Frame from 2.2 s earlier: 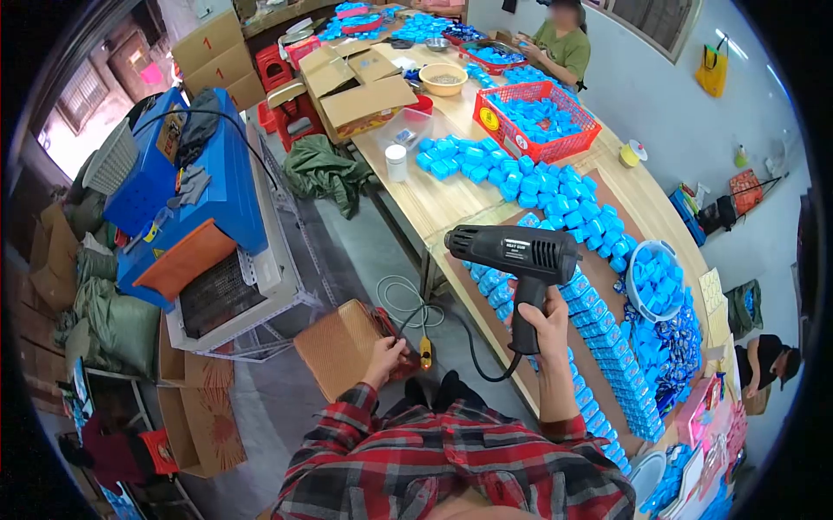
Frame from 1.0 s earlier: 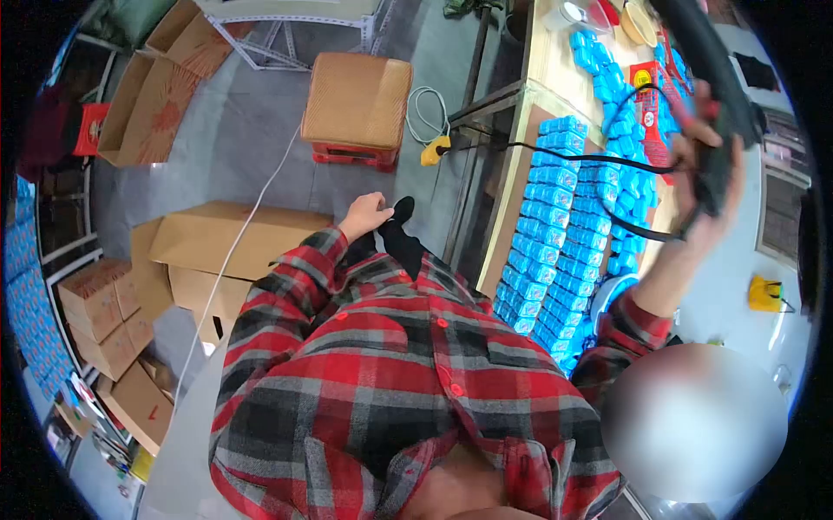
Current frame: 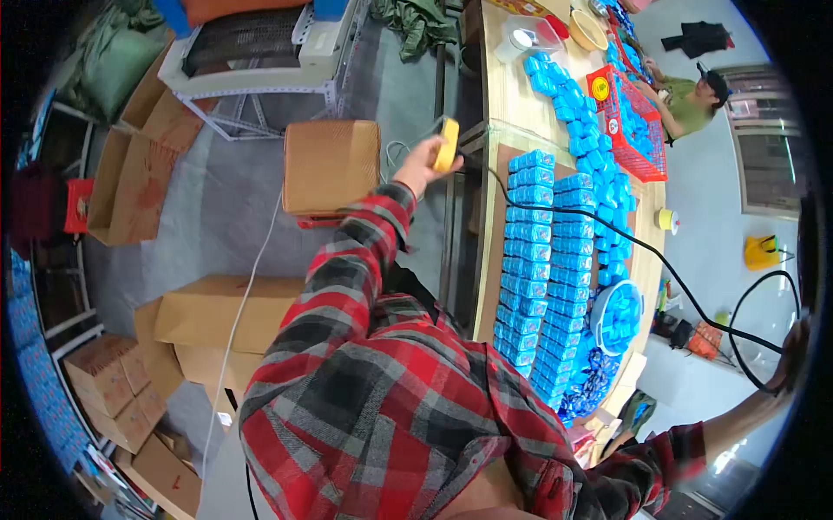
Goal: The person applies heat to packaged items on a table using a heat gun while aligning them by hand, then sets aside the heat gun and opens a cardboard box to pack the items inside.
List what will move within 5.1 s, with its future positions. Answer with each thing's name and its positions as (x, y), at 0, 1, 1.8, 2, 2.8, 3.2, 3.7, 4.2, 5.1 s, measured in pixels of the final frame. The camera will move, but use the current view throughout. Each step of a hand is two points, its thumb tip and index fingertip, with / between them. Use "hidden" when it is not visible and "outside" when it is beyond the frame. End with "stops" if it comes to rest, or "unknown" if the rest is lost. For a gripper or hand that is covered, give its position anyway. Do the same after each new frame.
black heat gun: hidden (726, 230) (665, 18) (657, 1) outside outside outside outside outside
yellow power strip: (446, 144) hidden outside outside outside outside stops

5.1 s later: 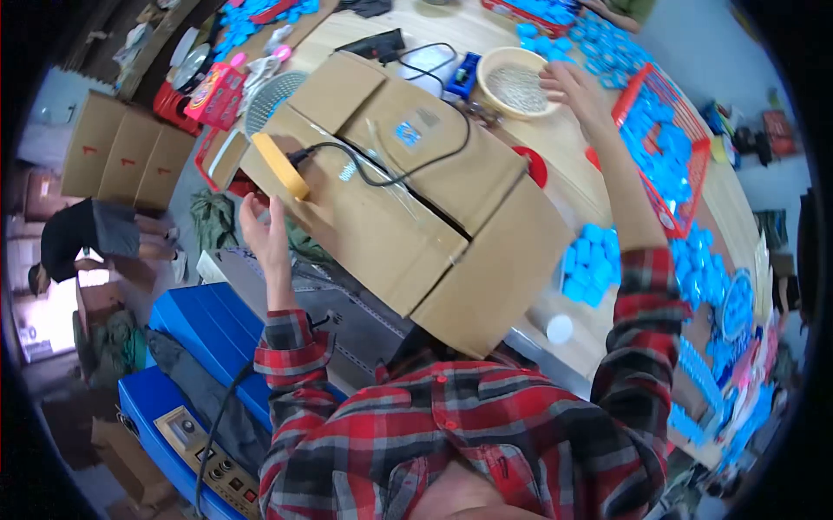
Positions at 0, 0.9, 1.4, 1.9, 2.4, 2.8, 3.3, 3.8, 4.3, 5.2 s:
left hand: (272, 200)/(266, 193) outside (643, 399)/(658, 385) (639, 413)/(651, 406) (606, 397)/(602, 392) (591, 379)/(583, 375) (600, 403)/(591, 398) (605, 415)/(596, 411) (609, 470)/(603, 469) (568, 484)/(567, 482)
right hand: (556, 65)/(543, 69) (625, 391)/(626, 381) (607, 439)/(609, 433) (570, 431)/(571, 427) (567, 435)/(563, 432) (596, 434)/(590, 434) (579, 437)/(571, 439) (600, 465)/(596, 463) (576, 489)/(570, 489) (550, 486)/(543, 491)

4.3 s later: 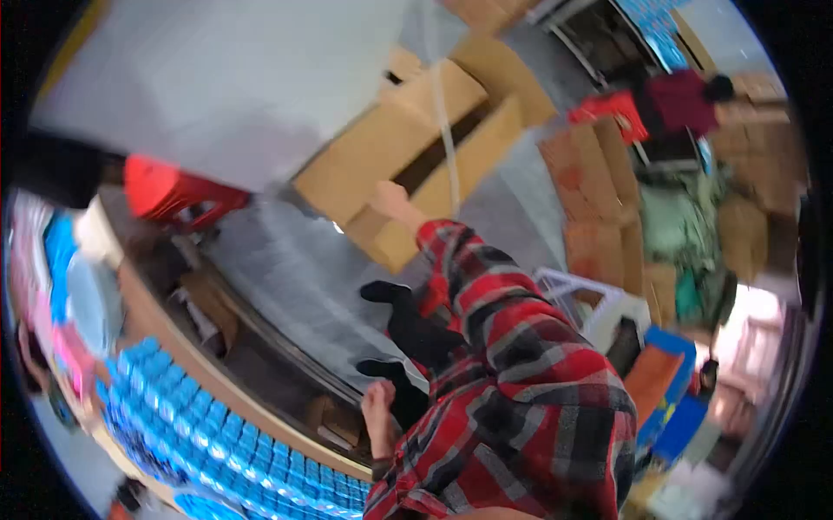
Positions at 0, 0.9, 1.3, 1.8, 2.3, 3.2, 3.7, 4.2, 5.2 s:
large empty cardboard box: (416, 149) (417, 155) (409, 160) (396, 177) (388, 195) (319, 244) (316, 254) (323, 241) (316, 243)
left hand: (380, 389)/(387, 384) (414, 279)/(409, 267) (417, 284)/(408, 269) (391, 308)/(386, 293) (389, 323)/(391, 310) (344, 356)/(334, 346) (341, 358)/(326, 355) (354, 353)/(336, 348) (344, 346)/(339, 346)
right hand: (370, 199)/(380, 199) (406, 193)/(420, 184) (386, 199)/(394, 195) (324, 245)/(328, 240) (309, 275)/(312, 271) (261, 322)/(266, 316) (257, 324)/(273, 327) (281, 229)/(283, 228) (240, 199)/(252, 193)

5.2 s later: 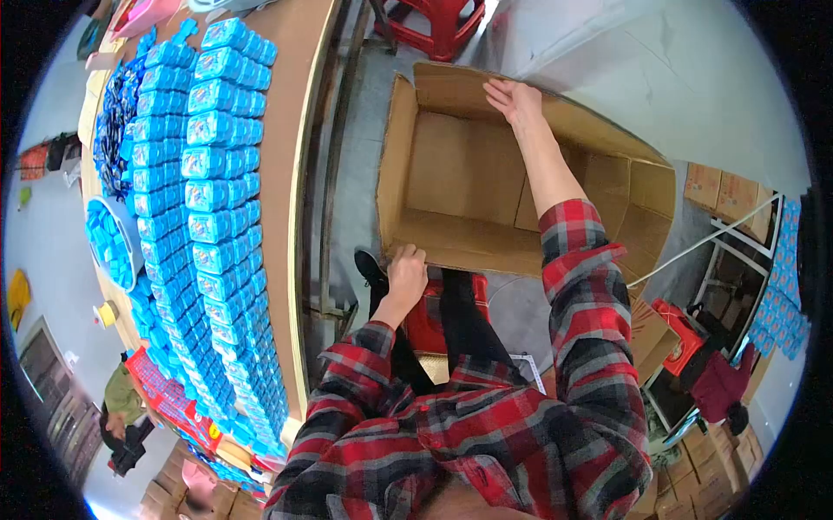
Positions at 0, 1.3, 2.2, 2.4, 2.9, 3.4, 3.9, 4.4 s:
large empty cardboard box: (514, 182) (461, 167) (462, 172) (462, 172) (469, 170) (468, 173) (455, 165) (472, 168)
left hand: (420, 266)/(418, 262) (370, 263)/(356, 241) (376, 275)/(364, 252) (377, 288)/(366, 265) (387, 253)/(368, 229) (354, 237)/(323, 217) (351, 252)/(320, 230) (380, 375)/(367, 360)
right hand: (503, 73)/(503, 79) (416, 93)/(421, 103) (432, 87)/(434, 83) (430, 77)/(434, 72) (420, 93)/(424, 85) (437, 91)/(439, 86) (425, 118)/(425, 113) (427, 251)/(423, 252)

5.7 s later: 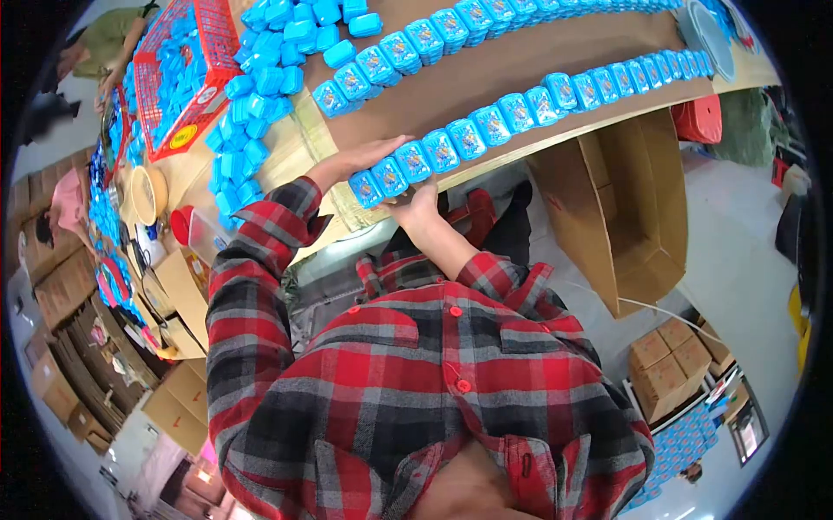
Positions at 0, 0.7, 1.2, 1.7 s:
stack of blue packaged items: (389, 177) (406, 215) (567, 219) (638, 172)
left hand: (403, 139)/(414, 146) (411, 179)/(422, 182) (588, 197)/(582, 188) (654, 155)/(649, 162)
right hand: (424, 165)/(401, 166) (452, 179)/(426, 184) (602, 206)/(581, 202) (650, 164)/(642, 157)

